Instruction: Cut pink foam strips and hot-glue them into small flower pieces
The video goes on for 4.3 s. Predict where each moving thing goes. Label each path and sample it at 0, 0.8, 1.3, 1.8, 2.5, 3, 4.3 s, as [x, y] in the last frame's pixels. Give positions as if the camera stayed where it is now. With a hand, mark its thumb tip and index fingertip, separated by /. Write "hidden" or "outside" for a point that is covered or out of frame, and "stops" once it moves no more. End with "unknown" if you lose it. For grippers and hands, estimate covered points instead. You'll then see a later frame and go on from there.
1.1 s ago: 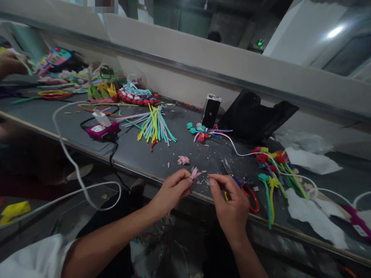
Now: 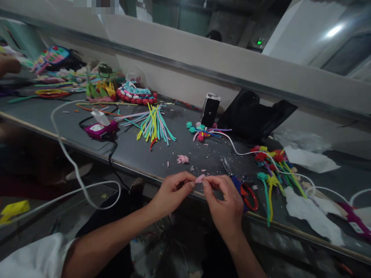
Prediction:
small pink flower piece: [200, 179] [200, 179] [200, 175] [196, 169] [194, 169] [193, 170] [195, 172]
blue hot glue gun: [238, 186] hidden hidden [234, 189] [269, 193] [237, 202] [232, 203]
left hand: [197, 184]/[199, 186] [198, 182]/[200, 186] [197, 178]/[198, 185] [193, 173]/[195, 180] [193, 172]/[193, 180] [192, 174]/[192, 180] [194, 176]/[192, 183]
right hand: [207, 182]/[204, 183] [214, 182]/[211, 177] [219, 181]/[215, 180] [241, 189]/[248, 185] [264, 191]/[259, 181] [220, 198]/[224, 188] [213, 203]/[222, 203]

